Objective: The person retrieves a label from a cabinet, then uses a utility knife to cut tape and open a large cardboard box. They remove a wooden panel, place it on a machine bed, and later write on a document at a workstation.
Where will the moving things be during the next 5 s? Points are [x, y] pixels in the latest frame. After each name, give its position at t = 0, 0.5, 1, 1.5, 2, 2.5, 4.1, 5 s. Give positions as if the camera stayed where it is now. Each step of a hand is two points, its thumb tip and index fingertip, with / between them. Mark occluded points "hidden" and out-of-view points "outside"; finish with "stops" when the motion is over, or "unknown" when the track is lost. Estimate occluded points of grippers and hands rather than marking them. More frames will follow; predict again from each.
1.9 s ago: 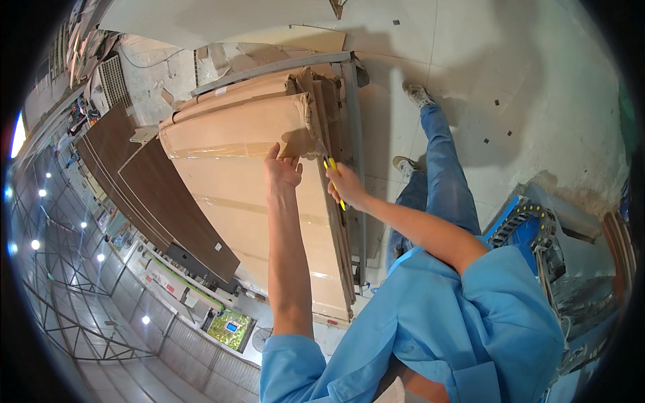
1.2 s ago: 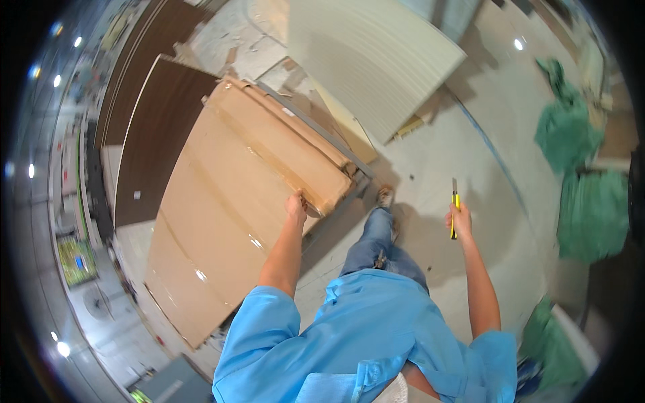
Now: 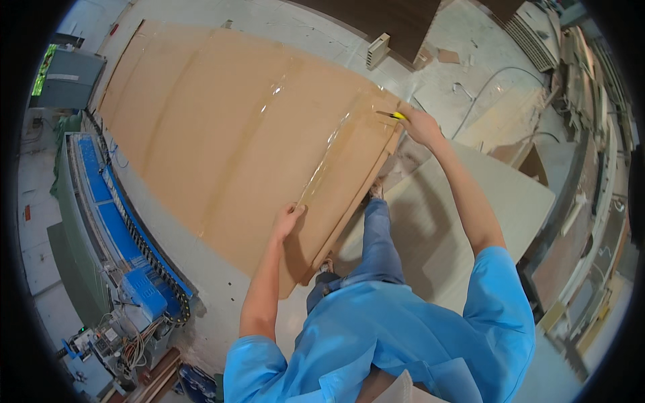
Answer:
yellow utility knife: [399, 117] [385, 48] [375, 101] [428, 79] [382, 204] [316, 251] [159, 169] [130, 90]
large flat cardboard box: [237, 141] [250, 116] [256, 116] [265, 155] [196, 217] [231, 93] stops
left hand: [305, 210]/[301, 207] [342, 175]/[337, 179] [345, 155]/[344, 158] [427, 235]/[419, 221] [296, 320]/[298, 303] [272, 363]/[272, 361] [121, 220]/[122, 218] [95, 173]/[96, 173]
right hand: [403, 122]/[400, 114] [380, 73]/[378, 72] [376, 105]/[373, 104] [428, 84]/[428, 80] [377, 211]/[382, 203] [309, 257]/[317, 247] [155, 173]/[162, 170] [127, 94]/[131, 93]

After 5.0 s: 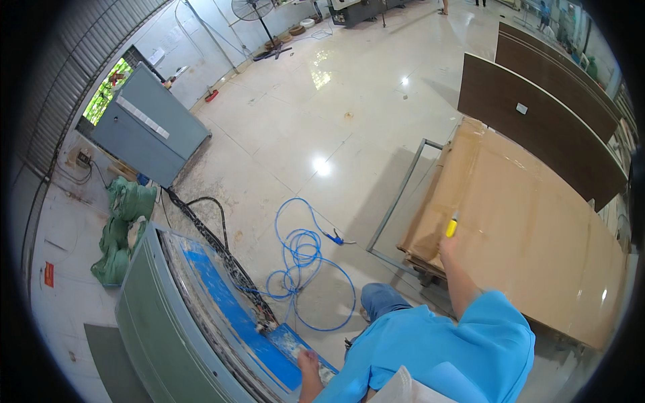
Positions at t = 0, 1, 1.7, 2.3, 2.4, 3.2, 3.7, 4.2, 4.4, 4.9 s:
yellow utility knife: [451, 228] [352, 138] [357, 103] [328, 61] [330, 69] [325, 28] [325, 40] [331, 23] [331, 25] [310, 25]
left hand: [303, 349]/[306, 350] [266, 177]/[268, 183] [272, 113]/[269, 115] [269, 77]/[267, 78] [268, 65]/[266, 66] [279, 57]/[277, 58] [285, 30]/[285, 33] [292, 21]/[292, 20] [287, 9]/[287, 9] [290, 17]/[292, 17]
right hand: [442, 233]/[448, 233] [351, 139]/[357, 139] [352, 104]/[357, 106] [324, 62]/[328, 64] [326, 70]/[329, 72] [321, 29]/[324, 30] [322, 40]/[325, 42] [329, 24]/[330, 25] [329, 26]/[330, 27] [308, 24]/[308, 26]

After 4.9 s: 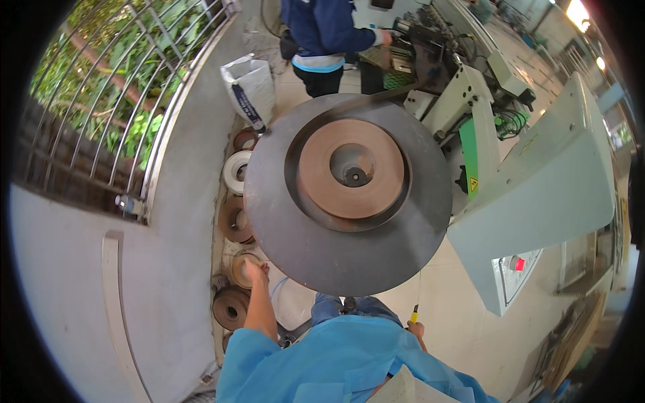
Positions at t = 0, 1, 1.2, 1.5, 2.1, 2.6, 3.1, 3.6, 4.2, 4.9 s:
yellow utility knife: [414, 317] [400, 322] [389, 327] [394, 322] [561, 343] [564, 328] [563, 327] [563, 327] [413, 349] [452, 366]
thin tan scrap strip: hidden [321, 123] [311, 126] [313, 137] [260, 205] [235, 242] hidden hidden hidden [426, 260]
left hand: [245, 259]/[258, 263] [326, 162]/[328, 153] [331, 162]/[326, 155] [324, 182]/[317, 179] [202, 174]/[205, 181] [218, 247]/[225, 254] [231, 253]/[234, 253] [230, 259]/[232, 256] [265, 291]/[266, 296] [420, 282]/[416, 280]
right hand: [410, 322]/[413, 324] [392, 323]/[391, 326] [383, 328]/[383, 331] [391, 319]/[387, 322] [558, 341]/[553, 342] [565, 327]/[559, 327] [568, 313]/[564, 311] [560, 327]/[555, 327] [411, 351]/[409, 352] [447, 368]/[447, 367]

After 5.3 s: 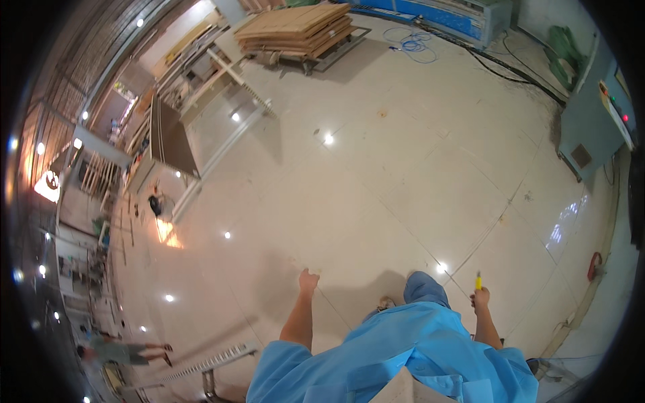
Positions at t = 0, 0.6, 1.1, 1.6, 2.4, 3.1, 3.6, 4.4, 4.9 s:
yellow utility knife: [479, 283] [460, 172] [455, 137] [409, 55] [372, 28] [388, 32] [377, 31] [401, 7] outside
blue air blow gun with hose: [393, 48] [393, 48] [393, 48] [393, 48] [393, 48] [394, 48] [426, 6] outside [472, 3]
left hand: [318, 274]/[307, 268] [351, 215]/[352, 220] [358, 97]/[358, 100] [379, 40]/[383, 46] [373, 27]/[376, 29] [388, 30]/[393, 33] [379, 31]/[380, 33] [401, 7]/[404, 9] outside
right hand: [475, 290]/[474, 289] [459, 176]/[459, 179] [455, 138]/[452, 141] [410, 57]/[411, 57] [392, 33]/[395, 35] [394, 51]/[398, 52] [426, 10]/[424, 13] outside/[455, 1] [475, 6]/[472, 6]

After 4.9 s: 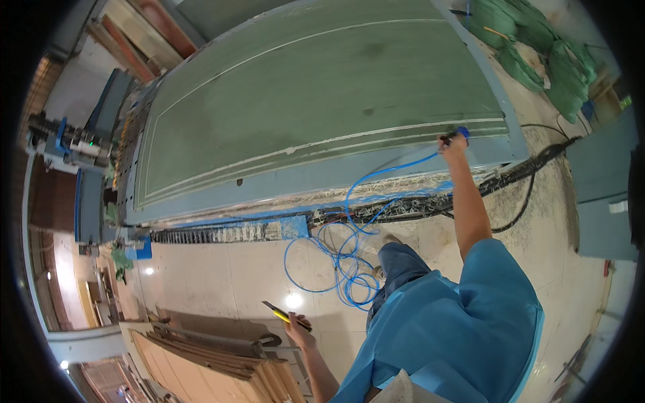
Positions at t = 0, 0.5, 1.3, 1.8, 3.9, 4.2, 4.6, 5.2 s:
yellow utility knife: [286, 317] [253, 147] [266, 119] [269, 117] [189, 172] [190, 173] [194, 167] [192, 162]
blue air blow gun with hose: [459, 135] [402, 69] [314, 37] [493, 141] [269, 83] [247, 76] [253, 66] [192, 118]
left hand: [289, 311]/[294, 312] [254, 143]/[262, 152] [266, 116]/[269, 124] [271, 111]/[267, 118] [189, 169]/[193, 176] [192, 170]/[192, 175] [195, 165]/[196, 169] [193, 162]/[195, 165]
right hand: [458, 129]/[446, 132] [397, 68]/[396, 72] [310, 35]/[314, 39] [489, 131]/[484, 133] [252, 96]/[259, 96] [233, 86]/[235, 86] [235, 70]/[237, 75] [178, 122]/[183, 124]

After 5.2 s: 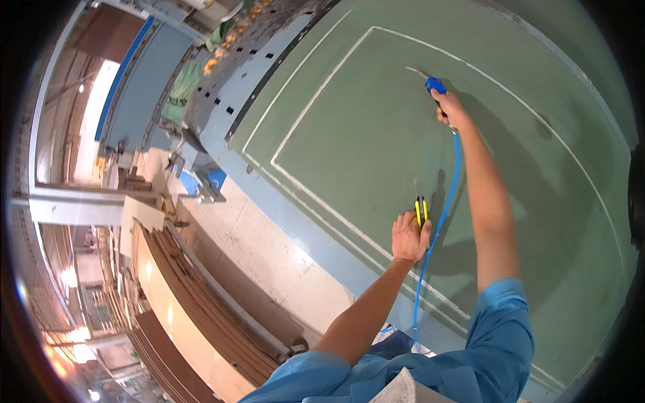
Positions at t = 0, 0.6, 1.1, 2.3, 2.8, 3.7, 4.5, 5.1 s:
yellow utility knife: [421, 210] [383, 245] [358, 369] [440, 398] outside outside outside outside
large flat cardboard box: [171, 317] [171, 317] [171, 317] [171, 317] [171, 317] [231, 379] [210, 368] outside
blue air blow gun with hose: [435, 88] [504, 375] [436, 381] [430, 398] hidden hidden hidden hidden
left hand: [429, 222]/[420, 220] [386, 258]/[391, 254] [358, 373]/[359, 372] [439, 401]/[437, 399] outside outside outside outside
right hand: [431, 89]/[437, 102] [491, 385]/[483, 392] outside outside outside outside [277, 391]/[283, 389] outside

